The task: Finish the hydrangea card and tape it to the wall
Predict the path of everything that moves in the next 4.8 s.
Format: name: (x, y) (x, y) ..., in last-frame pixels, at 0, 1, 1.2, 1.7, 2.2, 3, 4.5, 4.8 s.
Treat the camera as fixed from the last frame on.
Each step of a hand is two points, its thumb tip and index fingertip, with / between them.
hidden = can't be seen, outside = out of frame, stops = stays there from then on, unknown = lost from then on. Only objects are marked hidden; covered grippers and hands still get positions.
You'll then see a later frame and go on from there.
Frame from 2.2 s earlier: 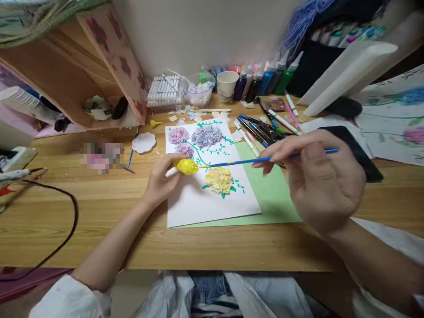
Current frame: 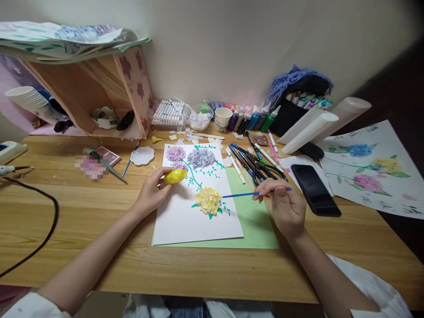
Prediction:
blue paintbrush: (254, 193) (241, 173) (225, 168) (182, 158) (179, 162) (191, 152) (215, 138) (220, 132)
yellow paint bottle: (175, 177) (140, 166) (152, 167) (156, 172) (160, 173) (154, 169) stops
left hand: (173, 184)/(176, 172) (152, 171)/(145, 165) (158, 174)/(156, 167) (159, 178)/(160, 167) (162, 179)/(163, 167) (163, 175)/(162, 169) stops
right hand: (275, 188)/(260, 195) (272, 170)/(263, 173) (260, 165)/(245, 167) (207, 148)/(195, 156) (193, 147)/(185, 160) (201, 145)/(195, 154) (222, 129)/(217, 140) (232, 122)/(223, 132)

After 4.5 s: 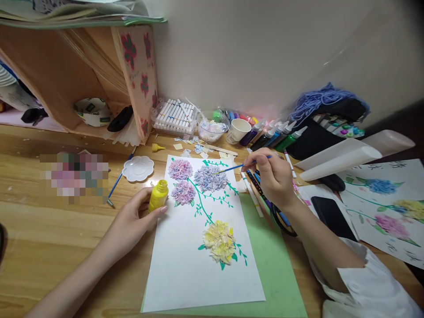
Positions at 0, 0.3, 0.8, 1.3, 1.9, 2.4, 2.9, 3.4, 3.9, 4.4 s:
blue paintbrush: (242, 165) (255, 161) (237, 192) (278, 239) (260, 191) (265, 188) (234, 186) (236, 181) (242, 183) (245, 186)
yellow paint bottle: (159, 196) (158, 196) (160, 204) (164, 220) (134, 188) (138, 187) stops
small paper scrap: (240, 186) (240, 186) (240, 186) (240, 186) (240, 186) (240, 186) (240, 186) (250, 178) (247, 179) (246, 177)
left hand: (168, 206)/(165, 192) (167, 206)/(165, 193) (163, 212)/(166, 198) (168, 235)/(171, 214) (148, 192)/(141, 186) (211, 236)/(214, 226) (246, 208)/(240, 214) (244, 203)/(238, 208) (247, 206)/(243, 211) (246, 212)/(243, 217)
right hand: (257, 157)/(244, 168) (277, 153)/(258, 162) (292, 176)/(268, 192) (403, 244)/(346, 256) (283, 212)/(275, 200) (265, 220)/(258, 210) (253, 195)/(249, 195) (255, 174)/(256, 178) (260, 180)/(248, 180) (252, 182)/(263, 184)

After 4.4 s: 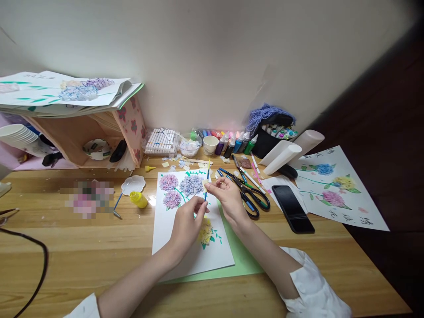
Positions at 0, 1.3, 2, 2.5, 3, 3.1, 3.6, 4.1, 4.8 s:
blue paintbrush: (207, 187) (209, 189) (212, 190) (213, 191) (217, 192) (218, 192) (187, 196) (78, 200) (146, 190)
small paper scrap: (209, 181) (213, 171) (215, 172) (217, 170) (224, 169) (226, 167) (231, 161) (161, 147) hidden
left hand: (208, 203)/(208, 208) (209, 207)/(209, 213) (209, 208)/(210, 214) (211, 209)/(211, 216) (215, 211)/(213, 218) (217, 211)/(214, 219) (179, 220)/(180, 229) (90, 219)/(97, 221) (147, 213)/(149, 216)
right hand: (206, 184)/(218, 184) (213, 172)/(225, 174) (215, 174)/(218, 175) (219, 172)/(220, 171) (225, 171)/(227, 170) (228, 169)/(228, 168) (230, 165)/(232, 163) (165, 148)/(168, 149) (204, 139)/(197, 145)

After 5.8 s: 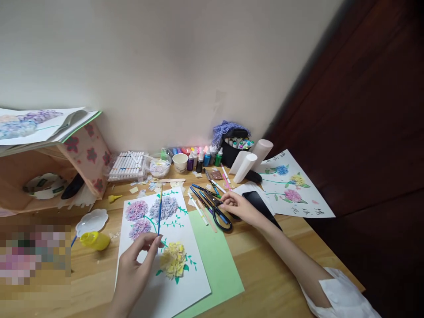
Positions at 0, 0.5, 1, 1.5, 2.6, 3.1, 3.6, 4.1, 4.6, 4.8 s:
blue paintbrush: (160, 215) (184, 211) (179, 212) (191, 199) (222, 169) (169, 165) (175, 190) (180, 200) (184, 214) (186, 213)
white tissue roll: (245, 168) (245, 168) (245, 168) (245, 166) (247, 211) (250, 161) (240, 161) stops
white tissue sheet: hidden hidden hidden hidden (227, 198) (190, 195) (188, 216) (196, 192) (176, 200) (177, 197)
left hand: (161, 241)/(161, 242) (184, 234)/(181, 236) (181, 233)/(178, 236) (193, 216)/(191, 220) (226, 186)/(225, 190) (181, 191)/(178, 193) (183, 210)/(181, 214) (183, 217)/(181, 224) (185, 224)/(188, 230) (189, 227)/(191, 236)
right hand: (221, 206)/(222, 202) (259, 185)/(258, 186) (241, 180)/(243, 177) (241, 163)/(263, 153) (256, 181)/(259, 168) (252, 154)/(273, 137) (231, 167)/(238, 157) (199, 188)/(193, 190) (180, 193)/(178, 196) (184, 188)/(182, 190)

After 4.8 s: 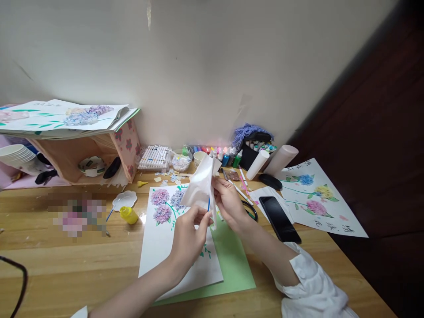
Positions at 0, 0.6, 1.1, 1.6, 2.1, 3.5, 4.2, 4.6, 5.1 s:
blue paintbrush: (209, 201) (222, 211) (221, 211) (212, 222) (206, 217) (103, 233) (99, 228) (138, 211) (138, 211)
yellow nozzle cap: (141, 184) (141, 184) (141, 184) (141, 184) (141, 184) (141, 184) (141, 184) (140, 187) (138, 194)
white tissue sheet: (202, 185) (215, 185) (228, 185) (231, 173) (217, 190) (154, 155) (150, 153) stops
left hand: (211, 213)/(212, 221) (225, 228)/(217, 236) (222, 226)/(217, 233) (210, 244)/(204, 253) (202, 235)/(197, 243) (106, 252)/(110, 261) (101, 236)/(103, 244) (128, 226)/(119, 216) (131, 218)/(131, 211)

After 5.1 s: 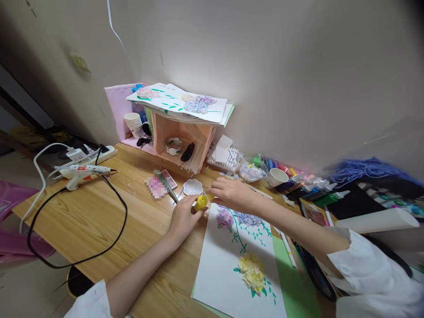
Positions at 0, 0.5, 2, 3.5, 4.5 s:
yellow paint bottle: (200, 203) (207, 209) (317, 241) (324, 198) (317, 195)
yellow nozzle cap: (211, 186) (219, 202) hidden (341, 197) (332, 190)
left hand: (205, 208)/(205, 200) (213, 217)/(210, 210) (309, 244)/(307, 233) (279, 237)/(282, 221) (223, 229)/(219, 222)
right hand: (212, 200)/(208, 197) (216, 208)/(220, 206) (327, 231)/(339, 258) (338, 201)/(339, 197) (334, 274)/(332, 273)

